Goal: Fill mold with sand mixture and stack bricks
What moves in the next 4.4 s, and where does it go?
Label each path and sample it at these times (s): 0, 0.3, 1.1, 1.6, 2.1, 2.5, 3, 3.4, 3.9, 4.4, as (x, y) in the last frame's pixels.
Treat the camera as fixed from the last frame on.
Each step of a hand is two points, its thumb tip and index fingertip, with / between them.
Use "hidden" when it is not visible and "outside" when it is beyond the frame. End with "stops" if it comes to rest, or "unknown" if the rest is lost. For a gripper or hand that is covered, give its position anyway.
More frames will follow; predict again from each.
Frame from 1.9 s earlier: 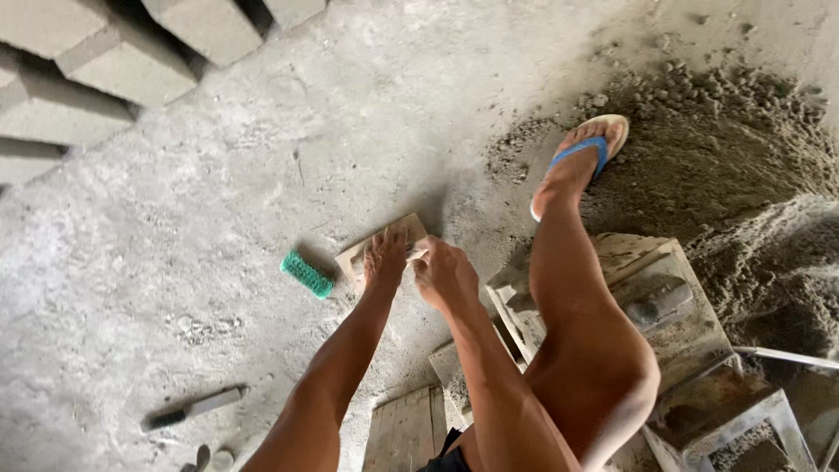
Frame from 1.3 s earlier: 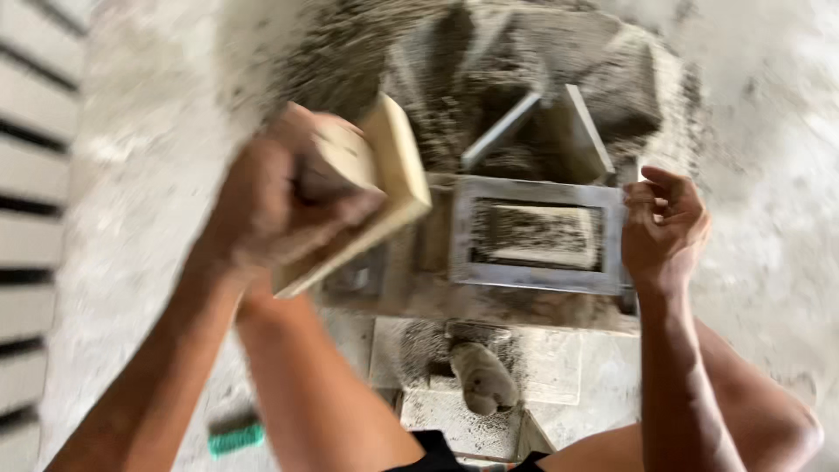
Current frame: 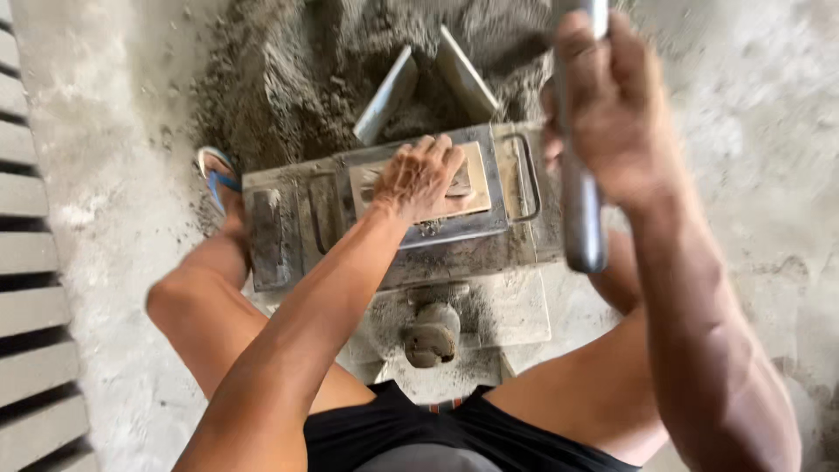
wooden tamper block with handle: (419, 184) (409, 186) (408, 191) (411, 192) (407, 188) (406, 190) (381, 201) (342, 196) (98, 245) (240, 370)
steel pipe: (581, 138) (458, 225) (463, 156) (460, 171) (434, 230) (439, 242) (504, 191) (575, 194) stops
left hand: (474, 209)/(447, 163) (386, 235)/(370, 166) (382, 238)/(369, 171) (382, 241)/(367, 173) (382, 237)/(368, 171) (380, 241)/(362, 178) (402, 230)/(384, 185) (383, 218)/(361, 183) (151, 252)/(106, 209) (257, 356)/(236, 356)
right hand: (586, 43)/(554, 50) (428, 197)/(433, 222) (429, 204)/(418, 192) (419, 183)/(421, 221) (424, 202)/(420, 226) (421, 209)/(424, 239) (473, 169)/(493, 194) (388, 181)/(372, 173) (155, 243)/(95, 201) (242, 370)/(232, 350)

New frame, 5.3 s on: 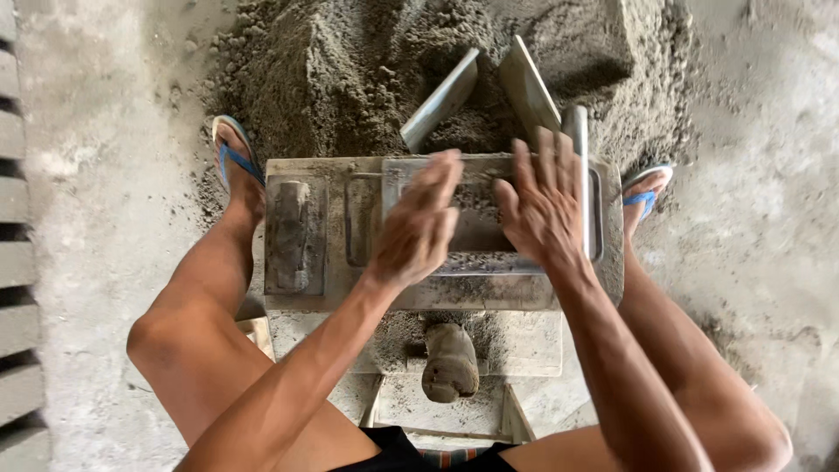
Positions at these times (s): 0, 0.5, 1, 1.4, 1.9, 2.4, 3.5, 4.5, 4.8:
flat metal scraper: hidden (802, 439) (733, 414) (604, 388) (703, 439) outside (404, 226) (563, 174) (501, 205)
left hand: (456, 225)/(469, 182) (675, 215)/(667, 167) (803, 445)/(803, 427) (810, 449)/(781, 425) (834, 413)/(810, 383) (691, 248)/(687, 209) (368, 208)/(373, 167) (418, 199)/(425, 162) (383, 204)/(392, 165)
right hand: (500, 194)/(514, 155) (831, 374)/outside (724, 446)/(722, 445) (604, 389)/(594, 393) (704, 437)/(701, 450) (827, 369)/outside (419, 239)/(456, 191) (563, 199)/(570, 184) (485, 214)/(517, 212)

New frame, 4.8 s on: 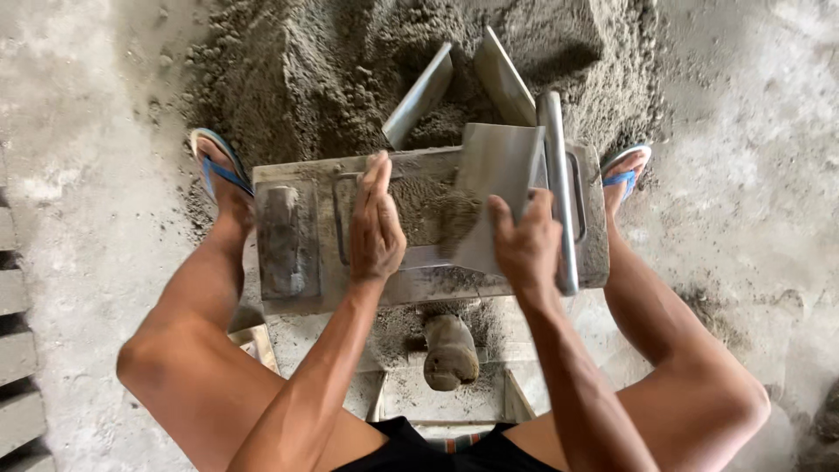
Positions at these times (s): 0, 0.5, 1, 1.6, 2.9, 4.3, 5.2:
steel pipe: (558, 193) (558, 193) (558, 193) (558, 193) (558, 193) (559, 191) (540, 220)
flat metal scraper: (498, 197) (417, 218) (580, 158) (707, 197) (760, 387) stops
dark metal press lid with handle: (286, 240) (286, 240) (286, 240) (286, 240) (286, 240) (479, 201) (466, 206)
left hand: (385, 205)/(391, 166) (367, 206)/(366, 167) (412, 203)/(412, 165) (478, 196)/(490, 174) (541, 216)/(537, 208) (503, 231)/(487, 190) (490, 239)/(466, 184)
right hand: (483, 206)/(513, 202) (422, 232)/(453, 230) (582, 174)/(610, 170) (714, 234)/(746, 220) (594, 239)/(597, 218) (592, 213)/(581, 222) (523, 203)/(523, 220)

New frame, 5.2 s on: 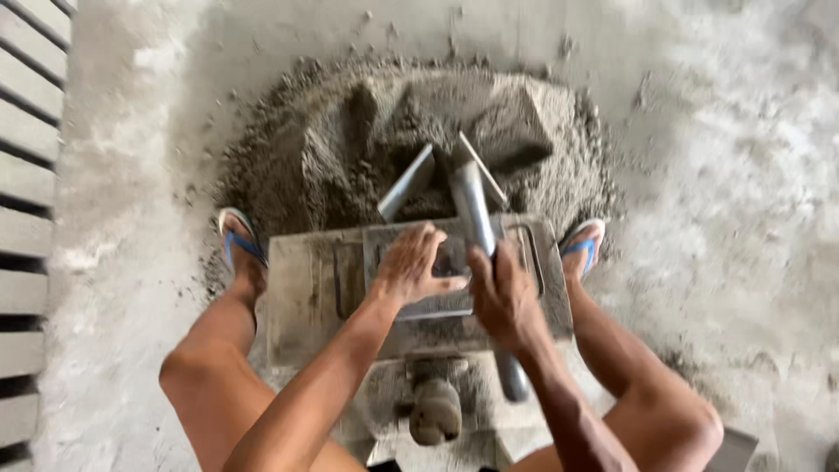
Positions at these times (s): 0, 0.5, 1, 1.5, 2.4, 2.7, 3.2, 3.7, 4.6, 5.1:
steel pipe: (489, 273) (471, 287) (456, 308) (465, 313) (461, 324) (553, 304) (544, 264) stops
metal brick mold with handles: (435, 269) (435, 269) (435, 269) (435, 269) (435, 269) (435, 269) (443, 262) (452, 315) (457, 433) (455, 398)
dark metal press lid with handle: (439, 266) (438, 264) (439, 263) (440, 269) (443, 266) (442, 263) (443, 262) (452, 321) (457, 448) outside
gray sand brick: hidden hidden hidden hidden hidden hidden hidden hidden (453, 382) (450, 407)
left hand: (458, 292)/(438, 248) (427, 309)/(407, 247) (425, 305)/(406, 245) (424, 303)/(407, 245) (428, 306)/(407, 245) (372, 237)/(361, 234) (351, 240)/(346, 253) (351, 312)/(356, 330) (358, 387)/(358, 407) (379, 378)/(381, 392)
right hand: (469, 257)/(475, 272) (452, 268)/(461, 289) (446, 272)/(449, 291) (443, 268)/(446, 286) (443, 294)/(447, 319) (541, 273)/(539, 308) (550, 257)/(555, 254) (512, 246)/(508, 244) (567, 379)/(553, 394) (535, 368)/(522, 380)

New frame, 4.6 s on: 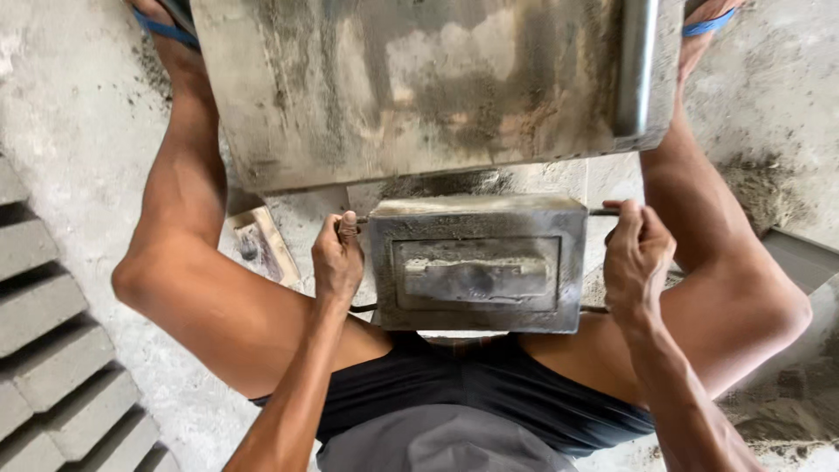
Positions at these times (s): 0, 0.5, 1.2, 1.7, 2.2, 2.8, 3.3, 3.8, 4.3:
metal brick mold with handles: (477, 266) (476, 214) (460, 201) (460, 201) (460, 201) (460, 201) (460, 201) (460, 201) hidden
dark metal press lid with handle: (476, 277) (491, 305) (472, 247) (476, 240) (270, 92) (250, 97) (251, 100) (251, 100) hidden
gray sand brick: (475, 207) (470, 238) (470, 238) (470, 238) (470, 238) (470, 238) (470, 238) (482, 243) hidden
left hand: (350, 217)/(355, 237) (384, 196)/(389, 211) (507, 323)/(494, 266) (495, 306)/(480, 250) (277, 91)/(247, 78) outside (357, 201)/(387, 217) (372, 207)/(408, 215) unknown
right hand: (639, 201)/(611, 219) (576, 178)/(557, 193) (568, 304)/(558, 276) (535, 315)/(531, 275) (245, 65)/(222, 35) outside (602, 189)/(605, 184) (589, 208)/(585, 207) unknown

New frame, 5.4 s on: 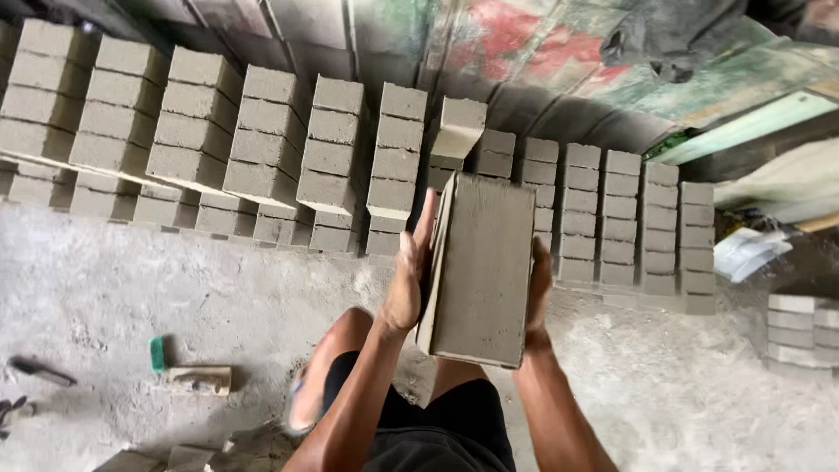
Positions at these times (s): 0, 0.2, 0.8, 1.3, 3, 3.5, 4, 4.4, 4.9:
gray sand brick: (481, 270) (514, 186) (474, 157) (466, 139) (463, 148) hidden hidden hidden hidden
black rectangular base plate: (426, 282) (452, 220) (458, 191) (461, 178) (432, 277) (155, 461) outside outside outside
left hand: (407, 247)/(433, 202) (443, 161)/(462, 118) (446, 162)/(447, 160) (447, 139)/(439, 144) (379, 282)/(389, 283) outside outside outside outside
right hand: (539, 263)/(510, 255) (563, 222)/(535, 215) (497, 174)/(482, 173) (489, 154)/(470, 157) (448, 246)/(455, 234) (129, 433)/(134, 412) outside outside outside

